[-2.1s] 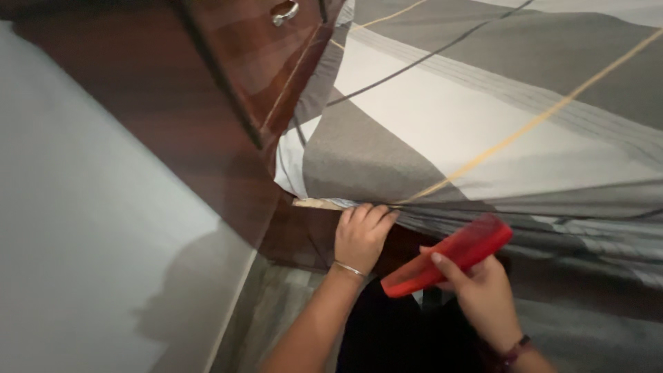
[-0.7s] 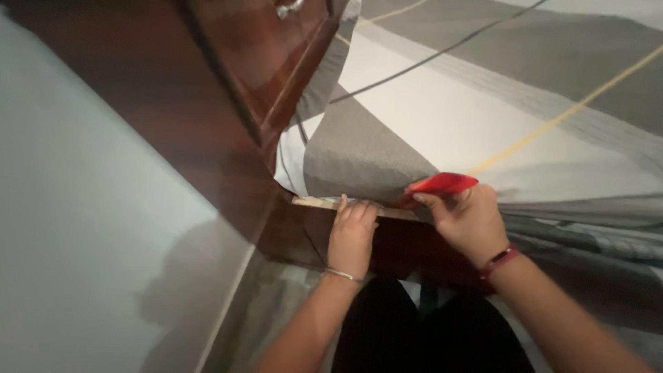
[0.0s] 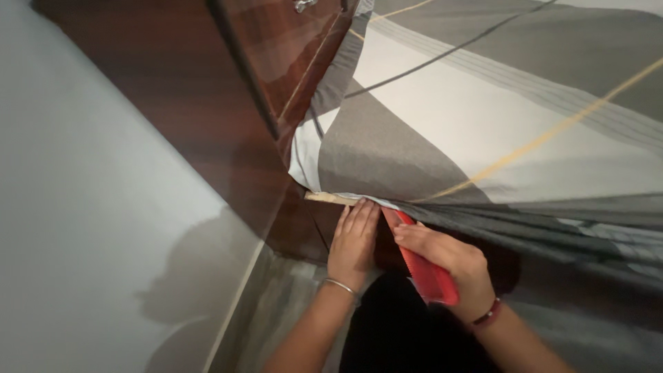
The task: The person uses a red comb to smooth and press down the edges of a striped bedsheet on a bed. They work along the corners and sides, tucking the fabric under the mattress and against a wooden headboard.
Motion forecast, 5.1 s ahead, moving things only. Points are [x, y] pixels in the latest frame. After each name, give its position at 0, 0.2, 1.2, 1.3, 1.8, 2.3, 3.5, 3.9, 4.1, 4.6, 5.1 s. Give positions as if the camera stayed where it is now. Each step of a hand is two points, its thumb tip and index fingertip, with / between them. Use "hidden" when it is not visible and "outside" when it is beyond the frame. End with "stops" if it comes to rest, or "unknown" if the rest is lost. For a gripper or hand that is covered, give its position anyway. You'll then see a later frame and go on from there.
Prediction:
red comb: [421, 259] [422, 251] [438, 226] [419, 231] [407, 204] [322, 188] [482, 299] [492, 275] [505, 249] [516, 207] [450, 249]
grey and white striped bedsheet: [487, 112] [483, 107] [472, 110] [474, 107] [459, 113] [484, 110] [531, 122] [522, 119] [509, 118] [521, 113] [520, 108]
left hand: [372, 229]/[376, 203] [373, 227]/[377, 199] [362, 231]/[360, 201] [362, 227]/[362, 200] [350, 220]/[354, 201] [341, 242]/[344, 207] [419, 248]/[432, 221] [422, 238]/[433, 212] [429, 236]/[434, 207] [434, 231]/[437, 202] [405, 223]/[407, 196]
right hand: [412, 254]/[402, 234] [407, 235]/[403, 219] [412, 217]/[408, 205] [398, 221]/[392, 207] [389, 207]/[381, 199] [344, 196]/[346, 192] [473, 289]/[461, 266] [484, 260]/[473, 240] [483, 229]/[479, 217] [497, 209]/[490, 197] [439, 247]/[435, 223]

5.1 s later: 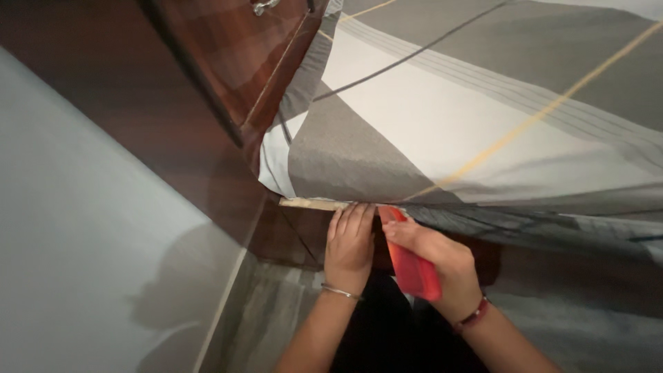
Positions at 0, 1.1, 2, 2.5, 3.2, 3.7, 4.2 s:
red comb: [409, 257] [490, 311] [491, 326] [512, 311] [527, 251] [543, 201] [480, 232]
grey and white striped bedsheet: [471, 109] [517, 114] [517, 114] [520, 119] [503, 121] [503, 114] [504, 111]
left hand: [371, 229]/[371, 201] [428, 270]/[445, 246] [437, 270]/[443, 248] [436, 257]/[444, 225] [439, 263]/[445, 222] [433, 238]/[444, 217] [416, 241]/[415, 205]
right hand: [399, 255]/[393, 231] [485, 301]/[473, 276] [488, 326]/[478, 302] [505, 298]/[492, 272] [513, 239]/[497, 223] [516, 209]/[509, 200] [462, 221]/[456, 211]

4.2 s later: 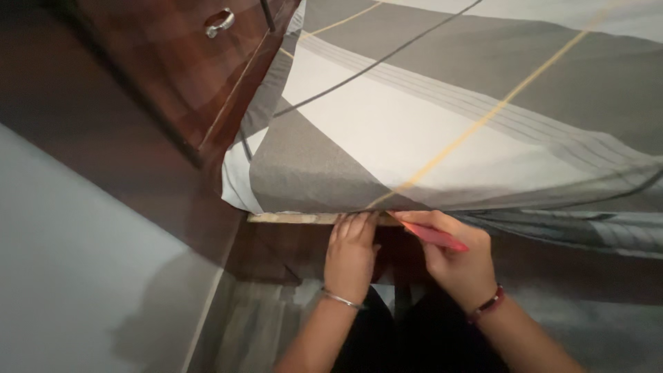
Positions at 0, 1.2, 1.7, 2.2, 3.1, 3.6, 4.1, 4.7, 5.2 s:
red comb: [429, 234] [531, 301] [545, 291] [502, 203] [493, 209] [470, 207] [431, 189] [554, 275] [571, 275]
grey and white striped bedsheet: [448, 116] [493, 106] [491, 112] [476, 118] [465, 121] [468, 120] [453, 123] [500, 111] [500, 111]
left hand: [378, 246]/[375, 211] [450, 258]/[461, 229] [457, 247]/[463, 219] [459, 236]/[457, 222] [418, 243]/[422, 228] [388, 243]/[388, 225] [401, 245]/[394, 220] [472, 285]/[485, 257] [499, 289]/[512, 269]
right hand: [412, 224]/[406, 214] [520, 284]/[511, 266] [526, 274]/[520, 253] [501, 216]/[483, 204] [469, 215]/[454, 207] [447, 212]/[435, 206] [422, 202]/[417, 193] [581, 254]/[570, 250] [591, 274]/[583, 270]

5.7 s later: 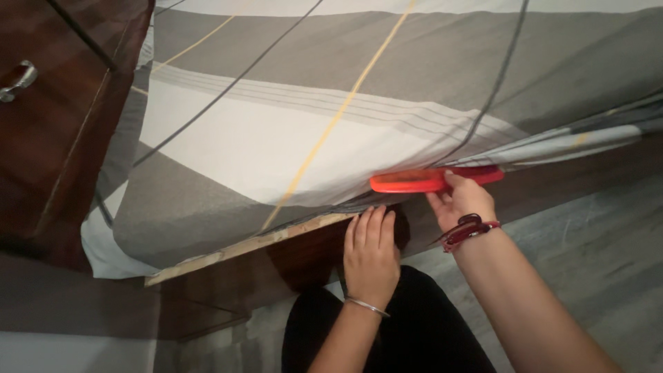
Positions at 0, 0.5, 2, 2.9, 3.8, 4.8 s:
red comb: [435, 180] [436, 187] [392, 176] [406, 271] [441, 257] [420, 190]
grey and white striped bedsheet: [347, 112] [347, 107] [324, 121] [325, 121] [333, 106] [341, 105]
left hand: [390, 241]/[390, 213] [391, 241]/[391, 205] [344, 238]/[339, 216] [356, 243]/[346, 214] [364, 234]/[364, 204] [368, 216]/[364, 194]
right hand: [449, 173]/[450, 170] [448, 171]/[444, 166] [382, 164]/[364, 179] [396, 260]/[366, 245] [426, 250]/[399, 238] [402, 196]/[388, 189]

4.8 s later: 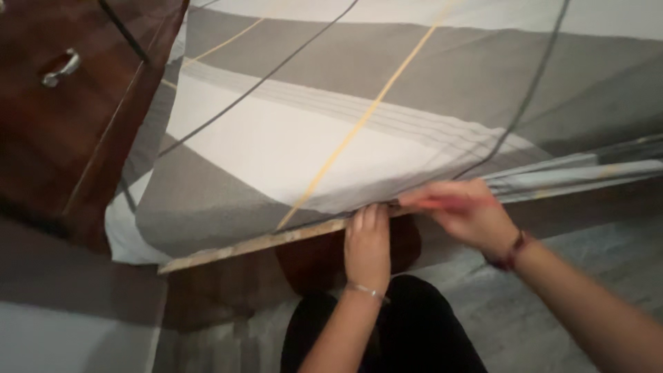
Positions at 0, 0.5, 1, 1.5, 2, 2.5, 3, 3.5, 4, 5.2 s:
red comb: [440, 204] [468, 261] [468, 176] [497, 258] [416, 234] [391, 217] [323, 237] [341, 241] [438, 210] [495, 248]
grey and white striped bedsheet: [368, 112] [371, 109] [370, 100] [368, 109] [363, 102] [354, 100] [346, 102] [346, 100] [363, 97] [386, 102]
left hand: [384, 225]/[382, 203] [414, 233]/[409, 200] [413, 218]/[406, 200] [399, 241]/[398, 211] [367, 220]/[365, 204] [348, 233]/[352, 213] [305, 248]/[301, 225] [336, 241]/[332, 220] [376, 227]/[371, 203] [409, 246]/[424, 205]
right hand: [422, 208]/[407, 199] [450, 250]/[433, 228] [438, 190]/[430, 186] [464, 234]/[459, 220] [392, 222]/[385, 211] [376, 215]/[371, 209] [314, 236]/[308, 227] [329, 232]/[324, 217] [408, 209]/[403, 203] [460, 244]/[453, 236]

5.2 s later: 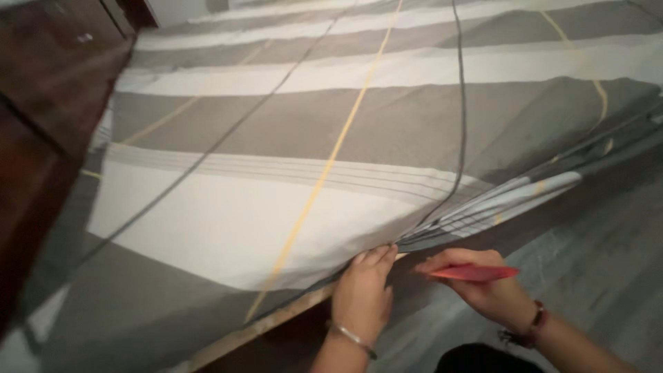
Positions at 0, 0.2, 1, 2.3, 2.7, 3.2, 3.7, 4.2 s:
red comb: [468, 274] [503, 250] [512, 195] [381, 138] [475, 145] [485, 146] [482, 171] [503, 154]
grey and white striped bedsheet: [337, 155] [336, 153] [368, 162] [370, 162] [353, 153] [347, 152] [343, 152] [344, 160]
left hand: [389, 291]/[393, 245] [396, 279]/[398, 244] [422, 235]/[410, 237] [418, 190]/[411, 188] [414, 200]/[415, 205] [403, 206]/[403, 208] [416, 229]/[411, 226] [416, 248]/[409, 222]
right hand: [436, 277]/[428, 270] [456, 254]/[450, 244] [469, 232]/[461, 228] [400, 177]/[389, 166] [449, 170]/[441, 170] [451, 167]/[439, 169] [442, 191]/[437, 197] [470, 169]/[462, 183]

